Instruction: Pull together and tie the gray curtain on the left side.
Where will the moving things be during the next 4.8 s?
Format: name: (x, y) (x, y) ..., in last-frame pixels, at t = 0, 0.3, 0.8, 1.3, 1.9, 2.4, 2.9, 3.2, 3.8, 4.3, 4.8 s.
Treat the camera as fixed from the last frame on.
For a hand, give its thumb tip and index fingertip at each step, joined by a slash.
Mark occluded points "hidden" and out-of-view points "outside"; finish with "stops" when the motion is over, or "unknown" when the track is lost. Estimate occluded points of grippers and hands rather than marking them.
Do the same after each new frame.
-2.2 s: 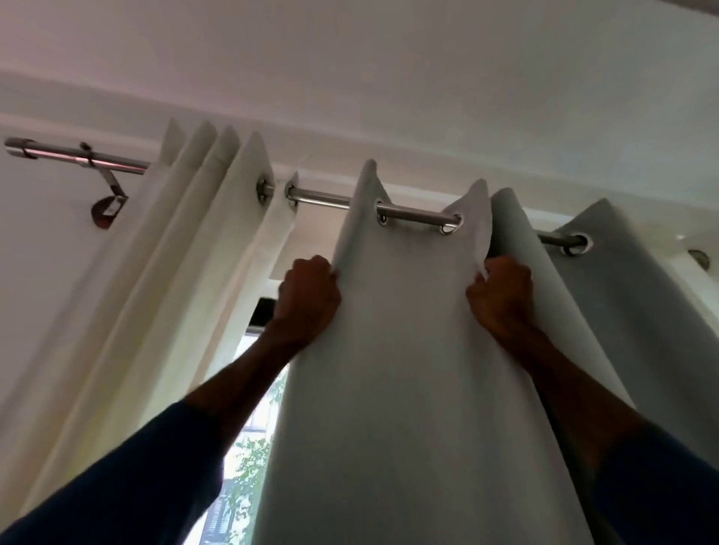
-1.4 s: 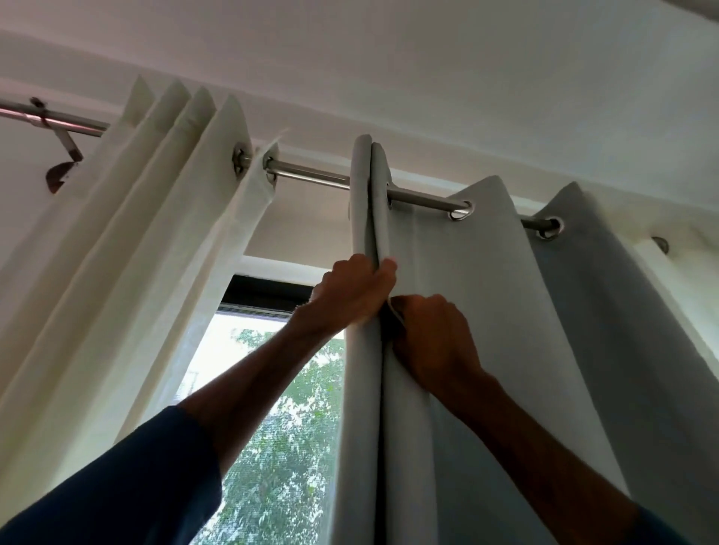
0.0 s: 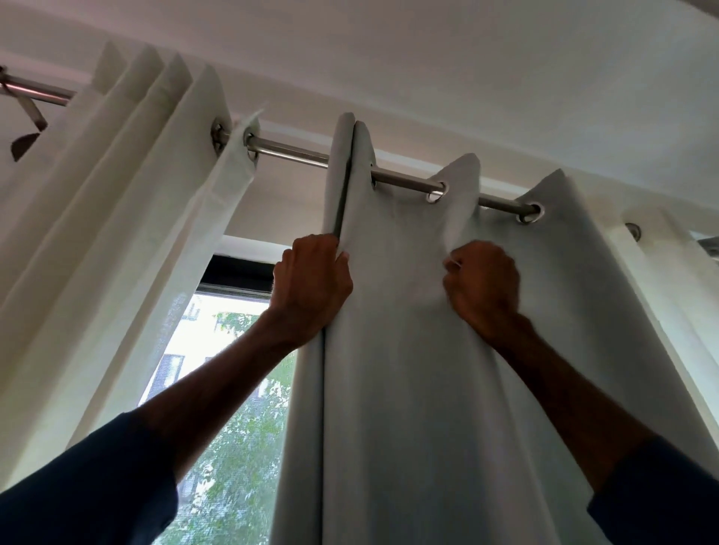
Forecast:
gray curtain: (427, 360) (417, 368) (427, 398) (419, 399) (457, 446) (446, 377) (383, 380) (349, 383) (393, 414) (385, 409) (388, 486)
left hand: (341, 252)/(329, 261) (332, 257)/(314, 269) (348, 273)/(337, 288) (334, 293)/(347, 297) (369, 294)/(338, 290) (369, 290)/(340, 292) (361, 283)/(339, 290) (340, 281)/(321, 289) (376, 305)/(359, 306) (380, 337)/(355, 342) (378, 445)/(369, 410)
right hand: (450, 266)/(454, 274) (337, 254)/(336, 257) (383, 285)/(395, 301) (384, 285)/(395, 302) (370, 320)/(377, 339) (502, 316)/(537, 320) (384, 276)/(382, 284) (365, 302)/(353, 296) (368, 345)/(360, 344) (401, 368)/(406, 371) (410, 417)/(383, 422)

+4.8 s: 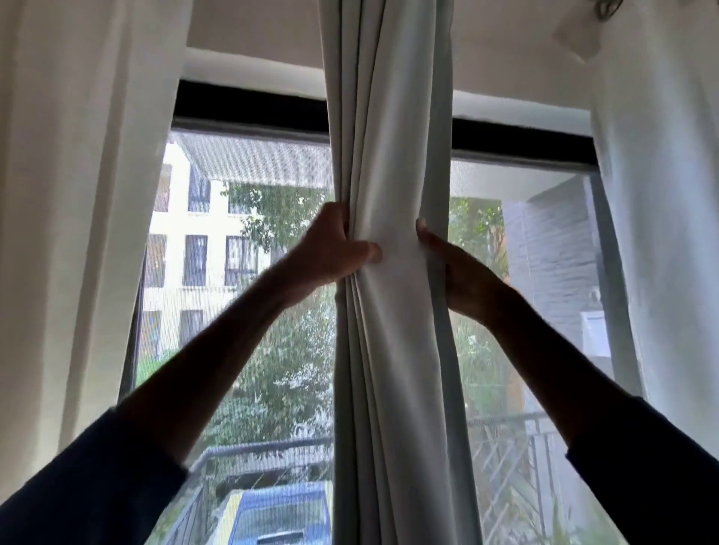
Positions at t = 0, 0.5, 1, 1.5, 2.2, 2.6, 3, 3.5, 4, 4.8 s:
gray curtain: (393, 292) (395, 305) (397, 317) (393, 355) outside outside outside outside outside outside
left hand: (383, 257)/(374, 230) (372, 261)/(377, 237) (364, 264)/(362, 244) (354, 277)/(343, 255) (397, 477)/(376, 485) outside outside outside outside outside
right hand: (416, 233)/(389, 244) (424, 235)/(400, 243) (427, 251)/(406, 260) (407, 310)/(397, 299) (443, 514)/(439, 501) outside outside outside outside outside

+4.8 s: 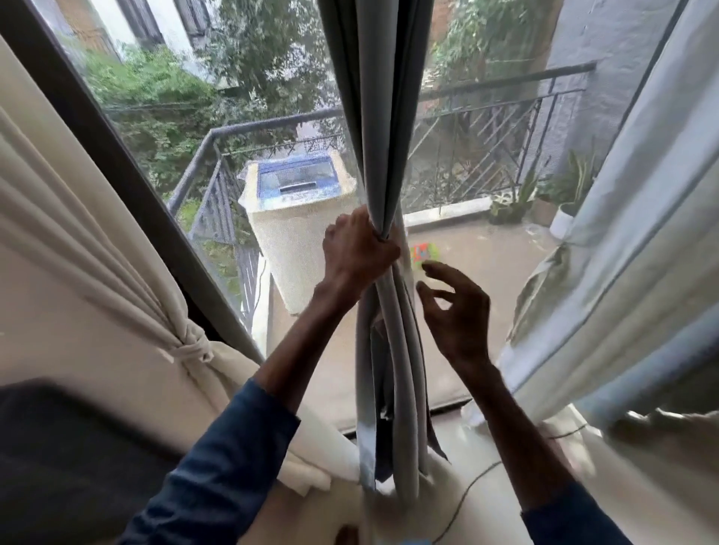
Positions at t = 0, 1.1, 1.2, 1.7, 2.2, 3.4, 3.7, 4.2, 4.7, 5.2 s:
gray curtain: (382, 191) (393, 190) (398, 189) (397, 195) (397, 216) (404, 241) (391, 246) (387, 234) (388, 223) (372, 220)
gray fabric tie-back strap: hidden (418, 340) (422, 336) (443, 321) (450, 319) (404, 316) (391, 322) (376, 312) (373, 327) (411, 295)
left hand: (397, 221)/(378, 227) (395, 224)/(383, 220) (398, 224)/(388, 220) (402, 219)/(394, 227) (406, 266)/(395, 267) (403, 300)/(398, 295) (388, 295)/(375, 299) (388, 272)/(370, 278) (386, 269)/(376, 275) (381, 267)/(373, 275)
right hand: (424, 283)/(425, 262) (408, 339)/(406, 337) (411, 342)/(409, 331) (436, 329)/(428, 306) (418, 326)/(421, 310) (408, 286)/(425, 292) (387, 302)/(389, 291) (417, 297)/(424, 292) (358, 336)/(360, 349) (452, 296)/(448, 288)

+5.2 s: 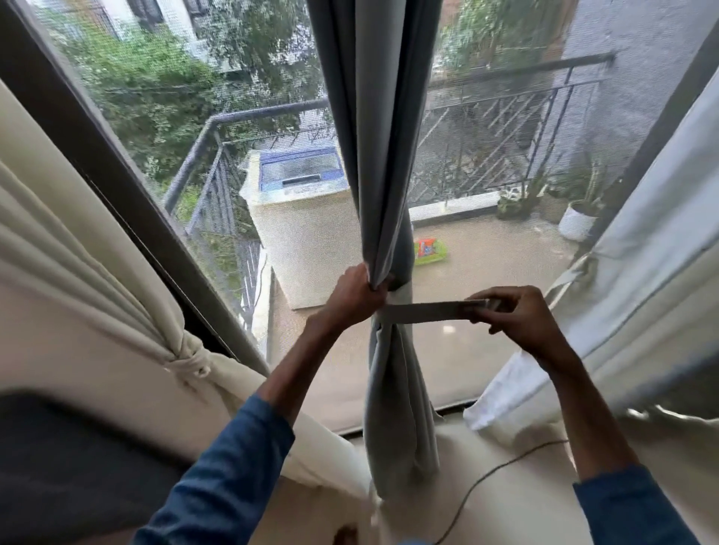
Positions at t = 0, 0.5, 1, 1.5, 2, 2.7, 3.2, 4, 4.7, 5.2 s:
gray curtain: (384, 225) (398, 231) (406, 232) (398, 243) (415, 242) (396, 237) (410, 251) (416, 250) (408, 254) (426, 263)
gray fabric tie-back strap: (427, 311) (421, 299) (406, 334) (398, 334) (417, 331) (406, 317) (418, 331) (420, 304) (394, 306) (408, 318)
left hand: (393, 277)/(384, 285) (392, 288)/(390, 298) (394, 300)/(398, 290) (390, 298)/(397, 294) (404, 301)/(402, 306) (395, 289)/(394, 294) (402, 303)/(399, 307) (428, 306)/(427, 294) (421, 317)/(414, 335) (441, 336)/(421, 358)
right hand: (471, 311)/(467, 303) (456, 281)/(462, 266) (424, 288)/(416, 278) (417, 303)/(403, 295) (433, 340)/(415, 309) (415, 331)/(429, 314) (415, 356)/(416, 327) (429, 329)/(421, 329) (434, 330)/(436, 323) (456, 352)/(458, 344)

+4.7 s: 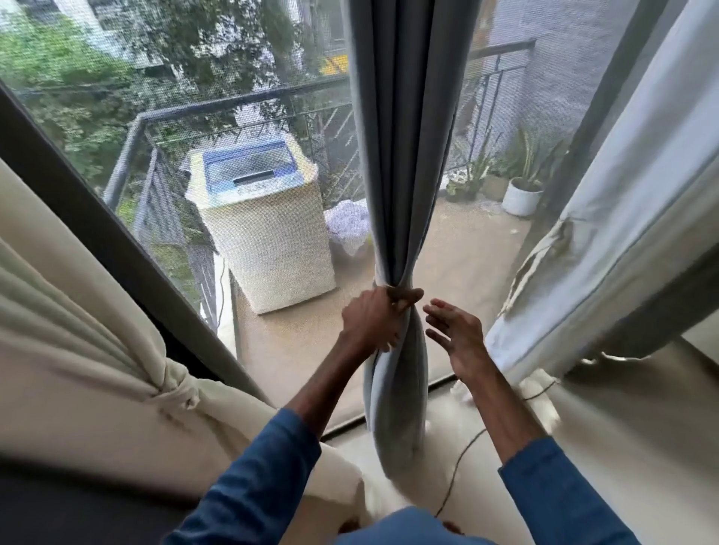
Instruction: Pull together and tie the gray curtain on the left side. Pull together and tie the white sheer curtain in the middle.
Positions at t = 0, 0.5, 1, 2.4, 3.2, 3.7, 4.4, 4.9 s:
gray curtain: (399, 236) (418, 243) hidden hidden hidden hidden hidden hidden
gray fabric tie-back strap: (393, 290) (409, 300) (409, 300) hidden hidden hidden hidden hidden
left hand: (419, 298)/(415, 316) (440, 314)/(425, 338) (508, 295)/(504, 299) unknown
right hand: (430, 309)/(430, 303) (455, 328)/(454, 319) (547, 298)/(543, 288) unknown

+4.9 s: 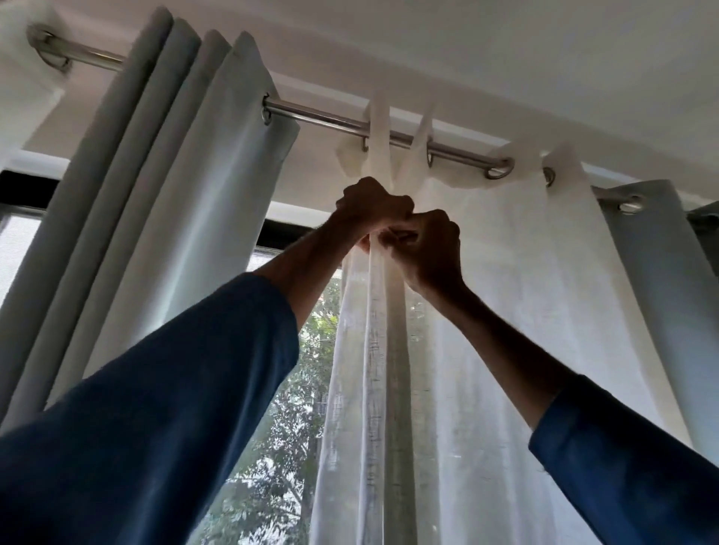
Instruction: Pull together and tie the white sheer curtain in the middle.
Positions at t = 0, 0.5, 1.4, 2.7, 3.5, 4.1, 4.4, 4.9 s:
white sheer curtain: (461, 348) (455, 328) (444, 349) (476, 402) (436, 365) (415, 391) (416, 409) (418, 398)
left hand: (408, 211)/(393, 222) (385, 239)/(375, 216) (394, 250)/(386, 223) (407, 297)/(390, 286) (400, 292)/(387, 290) (401, 305)/(401, 306) (432, 294)/(404, 306) (405, 317)/(379, 255)
right hand: (382, 231)/(383, 232) (507, 267)/(553, 280) (407, 242)/(410, 247) (415, 319)/(414, 326) (480, 286)/(478, 283) (427, 325)/(419, 325) (408, 343)/(417, 351) (454, 336)/(473, 333)

